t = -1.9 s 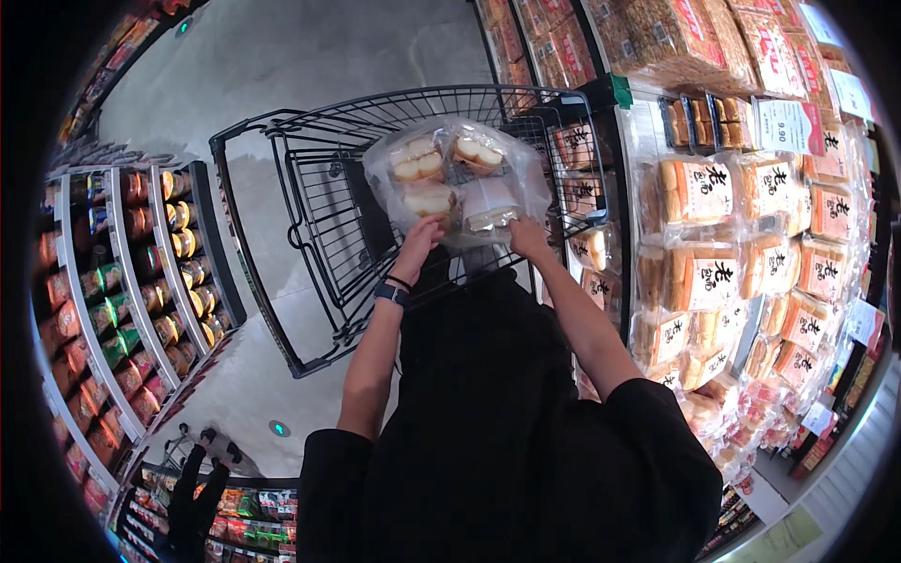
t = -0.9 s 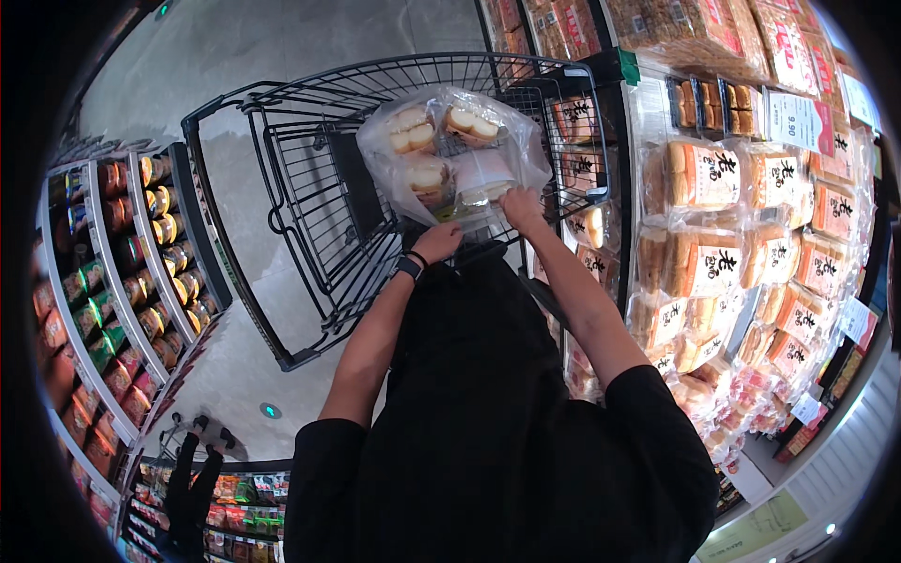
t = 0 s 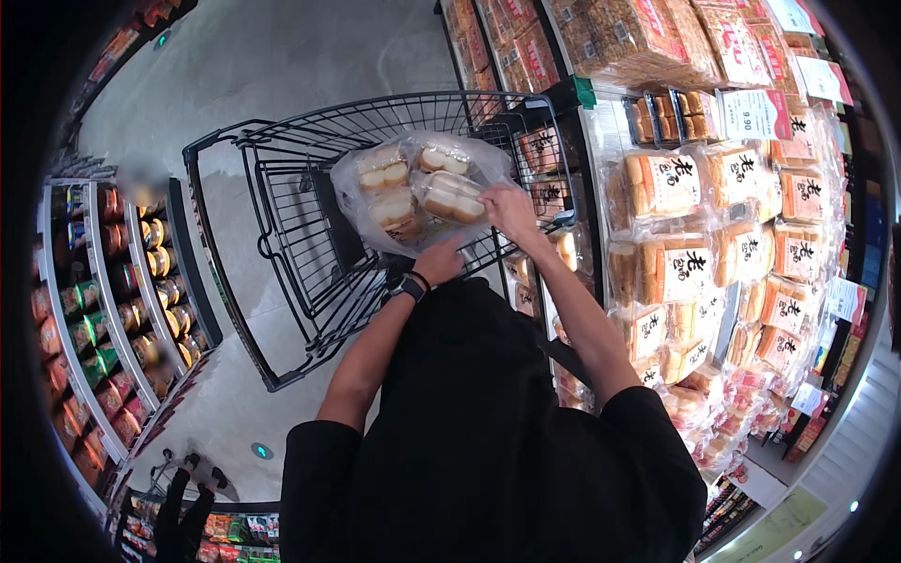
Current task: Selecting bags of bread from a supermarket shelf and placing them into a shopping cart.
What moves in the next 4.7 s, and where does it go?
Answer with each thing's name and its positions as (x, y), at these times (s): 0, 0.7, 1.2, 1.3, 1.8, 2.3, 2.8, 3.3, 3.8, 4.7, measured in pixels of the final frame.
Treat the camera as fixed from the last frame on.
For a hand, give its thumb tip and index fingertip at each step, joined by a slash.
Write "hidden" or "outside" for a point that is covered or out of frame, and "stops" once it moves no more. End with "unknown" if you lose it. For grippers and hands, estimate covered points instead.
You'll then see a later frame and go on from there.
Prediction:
bread pack with orange and white label: (452, 196) (457, 186) (546, 210) (541, 219) (598, 273) (673, 339) (707, 359) (718, 321) (743, 255) (743, 255)
left hand: (462, 255)/(461, 238) (488, 253)/(488, 241) (452, 201)/(471, 196) (473, 200)/(498, 195) (514, 238)/(539, 239) (614, 297)/(621, 293) (677, 346)/(676, 349) (691, 305)/(691, 314) (689, 322)/(687, 324) (679, 331)/(676, 323)
right hand: (488, 202)/(482, 198) (496, 186)/(494, 184) (619, 222)/(608, 228) (633, 234)/(622, 240) (686, 286)/(677, 281) (698, 370)/(716, 350) (722, 355)/(726, 346) (745, 316)/(744, 308) (722, 343)/(729, 341) (714, 353)/(726, 354)

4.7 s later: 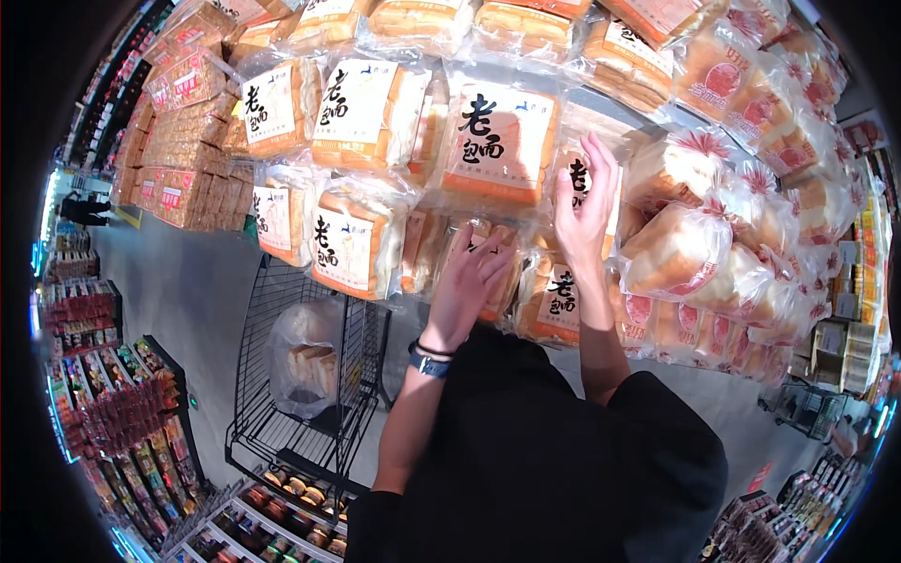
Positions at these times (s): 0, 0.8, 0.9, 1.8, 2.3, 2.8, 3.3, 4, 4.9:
bread pack with orange and white label: (305, 328) (305, 328) (305, 328) (305, 328) (303, 330) (300, 345) (275, 366) (325, 385) (460, 297)
left hand: (458, 248)/(477, 224) (289, 378)/(301, 365) (291, 382)/(301, 369) (310, 395)/(316, 385) (304, 403)/(310, 393) (304, 398)/(310, 388) (302, 392)/(307, 381) (300, 423)/(321, 385) (444, 336)/(459, 322)
right hand: (563, 172)/(585, 140) (308, 363)/(305, 364) (306, 371)/(303, 372) (323, 298)/(314, 276) (308, 320)/(302, 310) (303, 333)/(304, 327) (281, 335)/(288, 335) (340, 339)/(347, 342) (482, 245)/(480, 217)

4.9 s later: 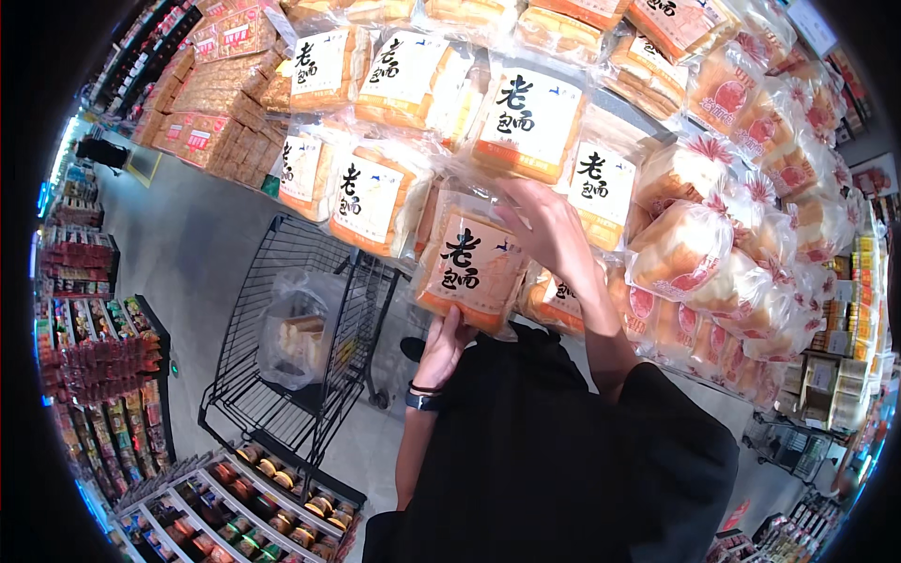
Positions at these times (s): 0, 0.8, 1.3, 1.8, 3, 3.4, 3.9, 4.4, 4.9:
bread pack with orange and white label: (474, 263) (484, 231) (481, 234) stops
bread pack with orange and white label: (313, 345) (313, 345) (313, 345) (313, 345) (313, 345) (313, 345) (313, 345) (322, 355) (293, 355)
large translucent plastic bag: (301, 329) (301, 329) (301, 329) (301, 329) (301, 329) (301, 329) (314, 326) (322, 322) (327, 321)
left hand: (451, 307)/(466, 298) (454, 269)/(464, 263) (444, 274)/(453, 273) (434, 277)/(459, 277) (362, 321)/(377, 311) (296, 362)/(303, 351) (293, 372)/(299, 370) (297, 376)/(303, 374) (300, 375)/(307, 373)
right hand: (506, 209)/(506, 184) (505, 192)/(504, 159) (502, 196)/(501, 167) (503, 194)/(501, 168) (370, 313)/(365, 311) (304, 353)/(302, 347) (304, 355)/(296, 348) (324, 347)/(321, 343) (298, 343)/(299, 340)

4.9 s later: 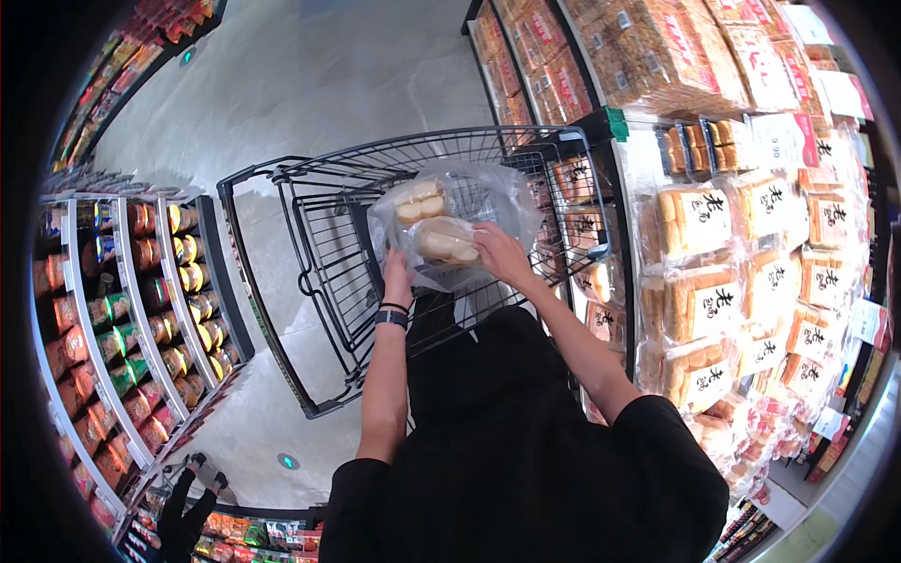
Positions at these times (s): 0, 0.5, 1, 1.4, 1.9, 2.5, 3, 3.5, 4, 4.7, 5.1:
bread pack with orange and white label: (448, 243) (491, 234) (584, 325) (601, 381) (616, 407) (669, 415) (710, 364) (708, 355) (708, 352) (704, 354) (763, 311)
left hand: (401, 250)/(394, 245) (420, 243)/(430, 231) (522, 313)/(544, 301) (550, 381)/(572, 366) (588, 411)/(595, 401) (661, 438)/(659, 432) (715, 400)/(709, 397) (721, 396)/(715, 397) (719, 394)/(715, 392) (701, 415)/(699, 405) (656, 431)/(658, 428)
right hand: (477, 247)/(476, 243) (579, 267)/(574, 273) (675, 355)/(666, 361) (685, 399)/(684, 394) (673, 441)/(693, 426) (724, 446)/(730, 436) (759, 396)/(764, 386) (758, 391)/(765, 385) (746, 403)/(758, 400) (737, 415)/(749, 412) (718, 433)/(727, 427)

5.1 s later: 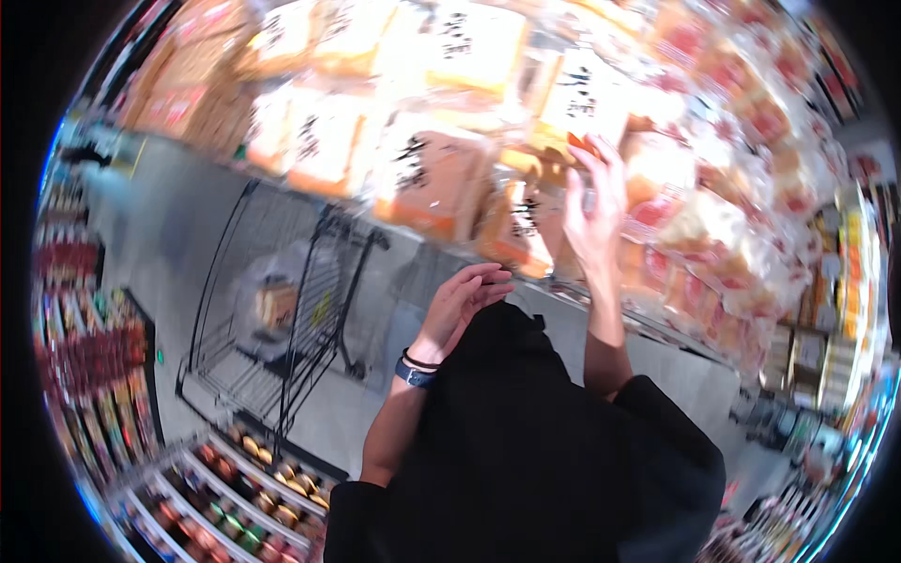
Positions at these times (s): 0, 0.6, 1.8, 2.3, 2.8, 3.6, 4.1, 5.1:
bread pack with orange and white label: (276, 304) (276, 304) (265, 303) (284, 304) (277, 293) (329, 331) (521, 281) (541, 221)
left hand: (479, 276)/(500, 265) (326, 348)/(337, 334) (253, 345)/(260, 332) (253, 357)/(259, 344) (267, 386)/(270, 373) (295, 354)/(305, 332) (435, 305)/(477, 291) (476, 250)/(508, 244)
right hand: (578, 172)/(575, 149) (327, 332)/(317, 331) (262, 304)/(254, 302) (285, 303)/(284, 301) (276, 280)/(280, 273) (371, 307)/(374, 308) (610, 237)/(602, 227) (579, 174)/(585, 154)

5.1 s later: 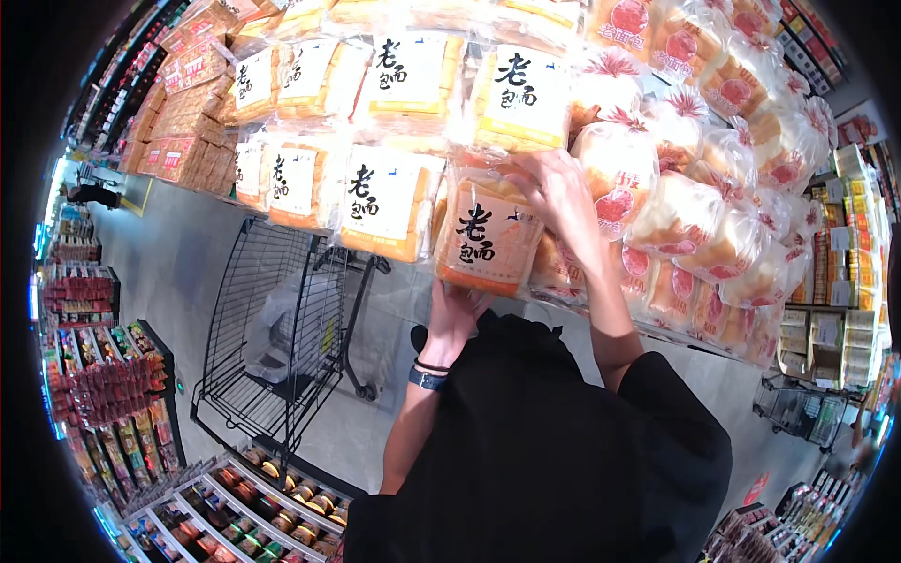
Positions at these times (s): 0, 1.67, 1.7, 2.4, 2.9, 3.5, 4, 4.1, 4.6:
black wire shopping cart: (276, 345) (276, 345) (276, 345) (276, 345) (259, 340) (249, 343) (255, 348) (256, 348) (261, 344)
left hand: (435, 271)/(470, 260) (301, 365)/(313, 350) (301, 369)/(312, 356) (293, 387)/(305, 378) (279, 384)/(294, 376) (286, 361)/(285, 353) (297, 365)/(303, 360) (297, 364)/(305, 361) (311, 354)/(296, 338)
right hand: (516, 180)/(520, 159) (302, 318)/(291, 310) (306, 327)/(295, 317) (321, 310)/(310, 305) (313, 306)/(303, 304) (308, 307)/(301, 306) (316, 317)/(308, 315) (318, 317)/(311, 315) (326, 303)/(319, 294)

